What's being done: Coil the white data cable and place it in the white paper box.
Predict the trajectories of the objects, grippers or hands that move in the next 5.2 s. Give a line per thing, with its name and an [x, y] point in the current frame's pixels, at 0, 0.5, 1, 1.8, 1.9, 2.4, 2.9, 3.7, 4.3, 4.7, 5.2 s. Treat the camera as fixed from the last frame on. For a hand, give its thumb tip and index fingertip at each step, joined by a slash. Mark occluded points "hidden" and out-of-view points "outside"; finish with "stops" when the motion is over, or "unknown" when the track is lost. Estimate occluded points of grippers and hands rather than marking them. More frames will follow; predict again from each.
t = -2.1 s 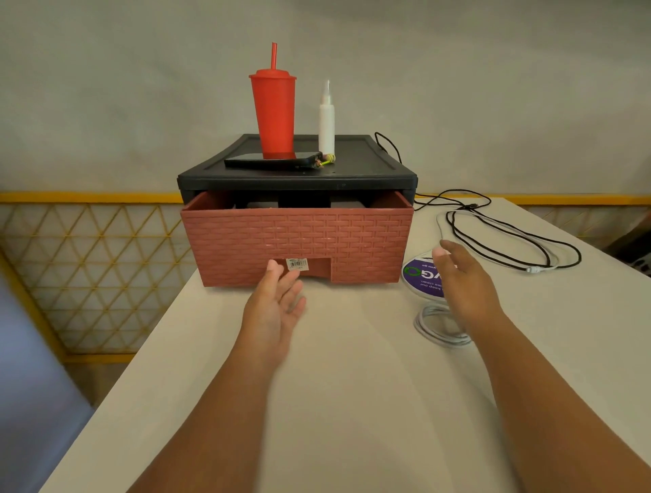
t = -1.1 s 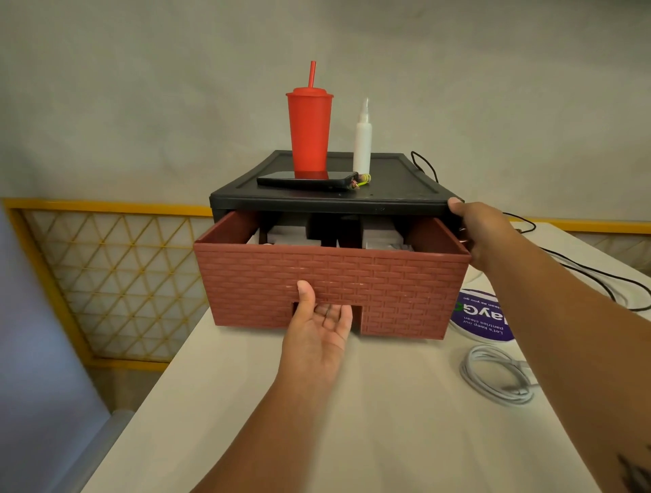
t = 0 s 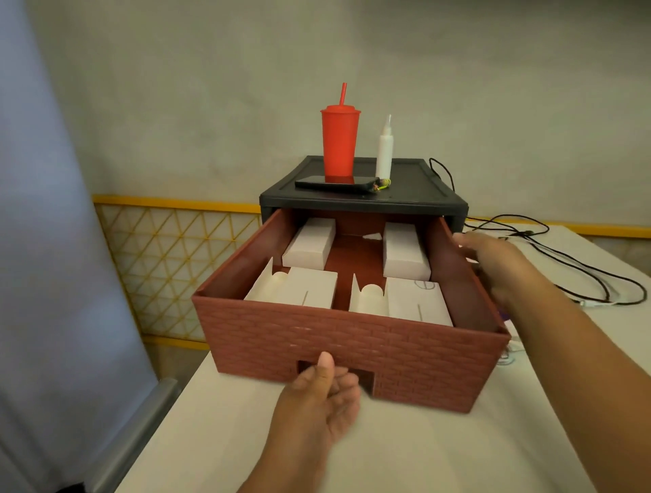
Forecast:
white paper box: [295, 288] [295, 288] [295, 288] [349, 203] [374, 249] [394, 489] [392, 483] [382, 436] [375, 410] [373, 411] [369, 414]
white data cable: [508, 354] [508, 354] [508, 354] [508, 354] [508, 354] [508, 354] [508, 354] [508, 354] [496, 361] [580, 359] [396, 372]
left hand: [336, 353]/[352, 369] [343, 247]/[354, 257] [282, 298]/[274, 298] [244, 168]/[266, 137] [265, 180]/[288, 148] [320, 339]/[353, 341] outside/[326, 387] [335, 445]/[287, 354] [330, 419]/[294, 332] [331, 415]/[297, 329] [337, 428]/[296, 331]
right hand: [450, 235]/[443, 240] [475, 315]/[456, 285] [479, 309]/[466, 286] [495, 298]/[483, 285] [547, 297]/[524, 280] [480, 479]/[488, 402] [476, 461]/[466, 402] [500, 321]/[506, 324] [503, 323]/[515, 338] [631, 331]/[621, 332] [402, 350]/[423, 349]

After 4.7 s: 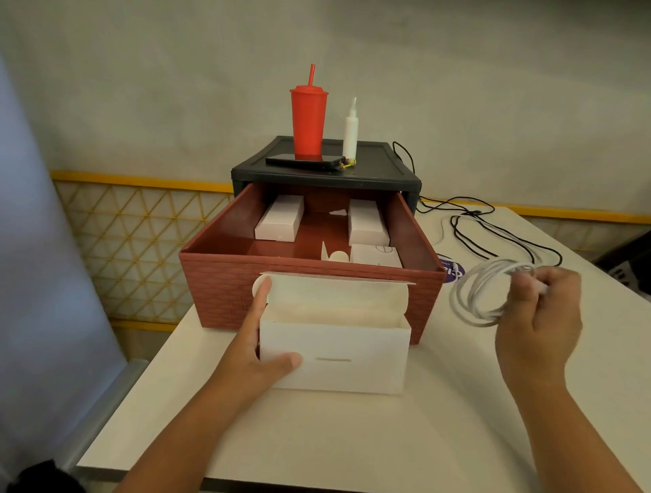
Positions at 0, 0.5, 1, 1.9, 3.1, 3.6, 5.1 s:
white paper box: [334, 337] [333, 339] [331, 336] [322, 338] [294, 362] stops
white data cable: [490, 292] [340, 305] [349, 328] hidden hidden hidden hidden
white data cable: [444, 242] [444, 242] [444, 242] [444, 242] [444, 242] [444, 242] [452, 252]
left hand: [300, 352]/[271, 276] [306, 360]/[270, 279] [299, 355]/[265, 281] [292, 341]/[264, 281] [249, 357]/[248, 331] [450, 356]/[451, 333] [455, 311]/[452, 277]
right hand: [523, 266]/[521, 272] [357, 288]/[374, 287] [377, 317]/[375, 321] [366, 332]/[357, 302] [383, 377]/[382, 331] [477, 342]/[483, 324] [507, 288]/[504, 277]

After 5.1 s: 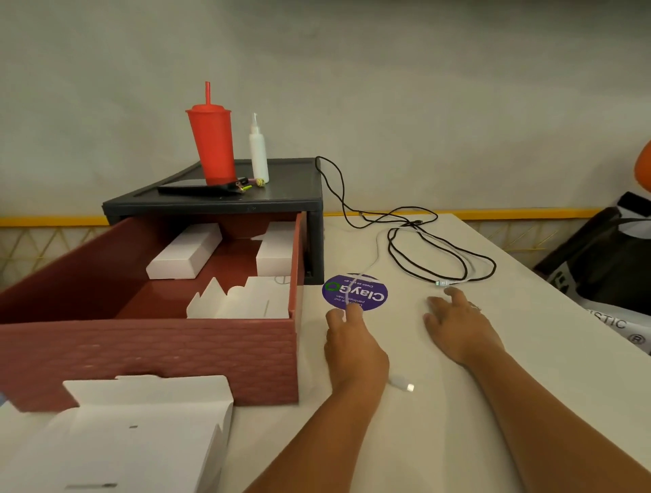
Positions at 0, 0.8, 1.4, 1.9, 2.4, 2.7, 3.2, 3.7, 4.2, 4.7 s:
white data cable: [358, 276] [406, 424] hidden hidden hidden hidden hidden hidden outside hidden
left hand: [362, 347]/[360, 306] [250, 483]/[228, 477] unknown
right hand: [428, 310]/[429, 296] [475, 409]/[463, 402] outside outside unknown

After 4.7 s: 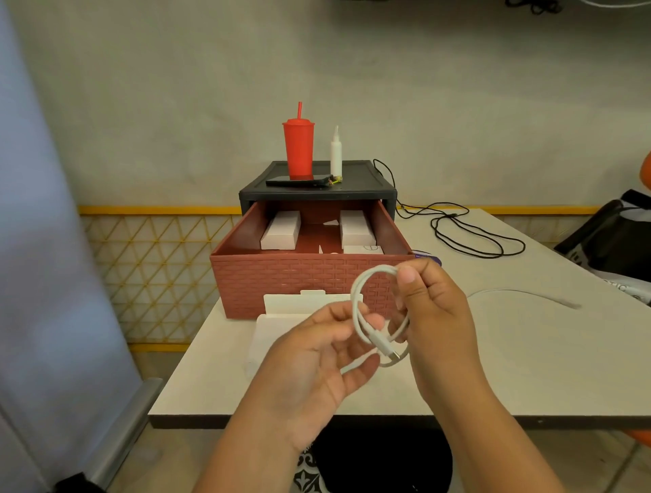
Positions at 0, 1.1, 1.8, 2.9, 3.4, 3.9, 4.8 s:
white data cable: [380, 313] [332, 307] [356, 321] [369, 356] [313, 313] [335, 314] [374, 361]
left hand: [362, 329]/[377, 313] [314, 277]/[348, 266] [369, 316]/[381, 288] [343, 309]/[358, 341] [284, 293]/[307, 270] [354, 313]/[372, 309] [355, 313]/[366, 354]
right hand: [397, 265]/[384, 287] [364, 303]/[350, 294] [358, 353]/[349, 352] [386, 314]/[373, 329] [346, 355]/[330, 317] [345, 357]/[345, 363] [379, 323]/[373, 336]

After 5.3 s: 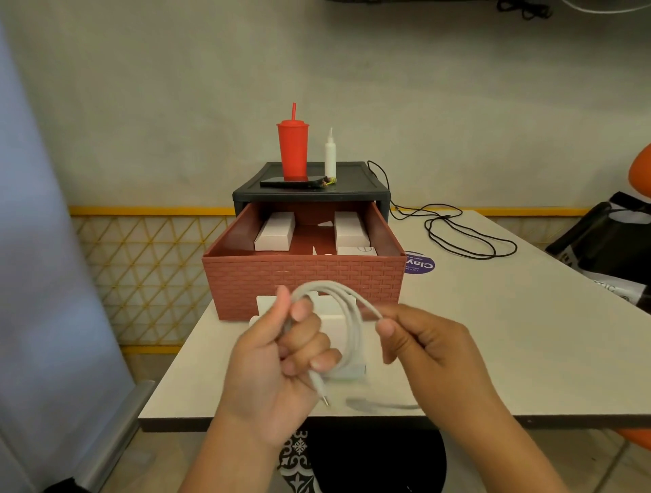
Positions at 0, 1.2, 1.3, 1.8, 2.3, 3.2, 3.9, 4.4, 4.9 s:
white data cable: [334, 327] [358, 344] [361, 357] [368, 356] [357, 341] [360, 344] [342, 347] [340, 343] [365, 337]
left hand: [284, 280]/[304, 316] [365, 339]/[370, 373] [365, 340]/[369, 385] [363, 340]/[397, 351] [331, 316]/[385, 335] [333, 310]/[350, 338] [342, 312]/[350, 335] [307, 302]/[319, 331] [323, 315]/[358, 344]
right hand: [371, 323]/[344, 323] [351, 393]/[320, 385] [357, 389]/[335, 383] [433, 341]/[406, 336] [390, 349]/[371, 299] [352, 366]/[360, 334] [353, 383]/[353, 327] [377, 346]/[368, 348] [393, 326]/[387, 326]

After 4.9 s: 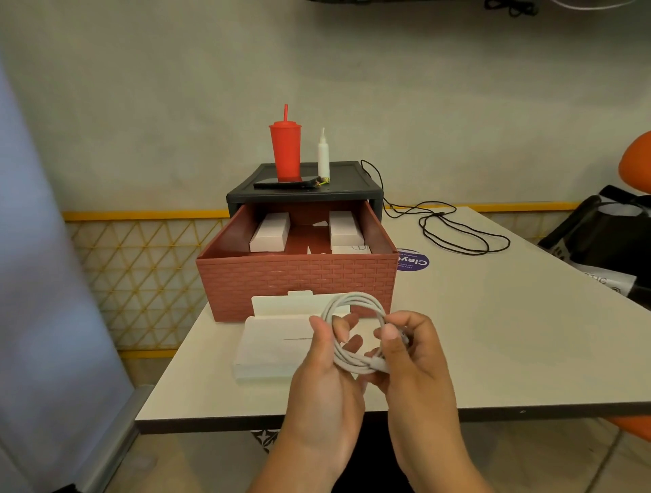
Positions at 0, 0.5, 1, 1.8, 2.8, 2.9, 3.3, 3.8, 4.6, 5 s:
white paper box: [290, 336] [290, 336] [291, 337] [300, 340] [331, 338] [329, 337] [326, 341] [331, 352] [332, 333] [332, 340]
white data cable: [356, 333] [364, 344] [358, 342] [358, 343] [308, 300] [308, 298] hidden hidden hidden hidden
left hand: [314, 312]/[349, 340] [341, 329]/[371, 349] [250, 314]/[251, 302] [298, 365]/[273, 316] [331, 393]/[287, 302] [331, 394]/[287, 302] [325, 379]/[279, 299] [313, 352]/[258, 296] [300, 332]/[287, 295] [300, 336]/[289, 313]
right hand: [384, 322]/[377, 322] [396, 309]/[368, 334] [380, 308]/[362, 327] [373, 304]/[356, 328] [307, 262]/[315, 275] [306, 260]/[316, 272] [289, 317]/[304, 326] [299, 332]/[285, 315] [380, 302]/[382, 282] [382, 315]/[381, 305]

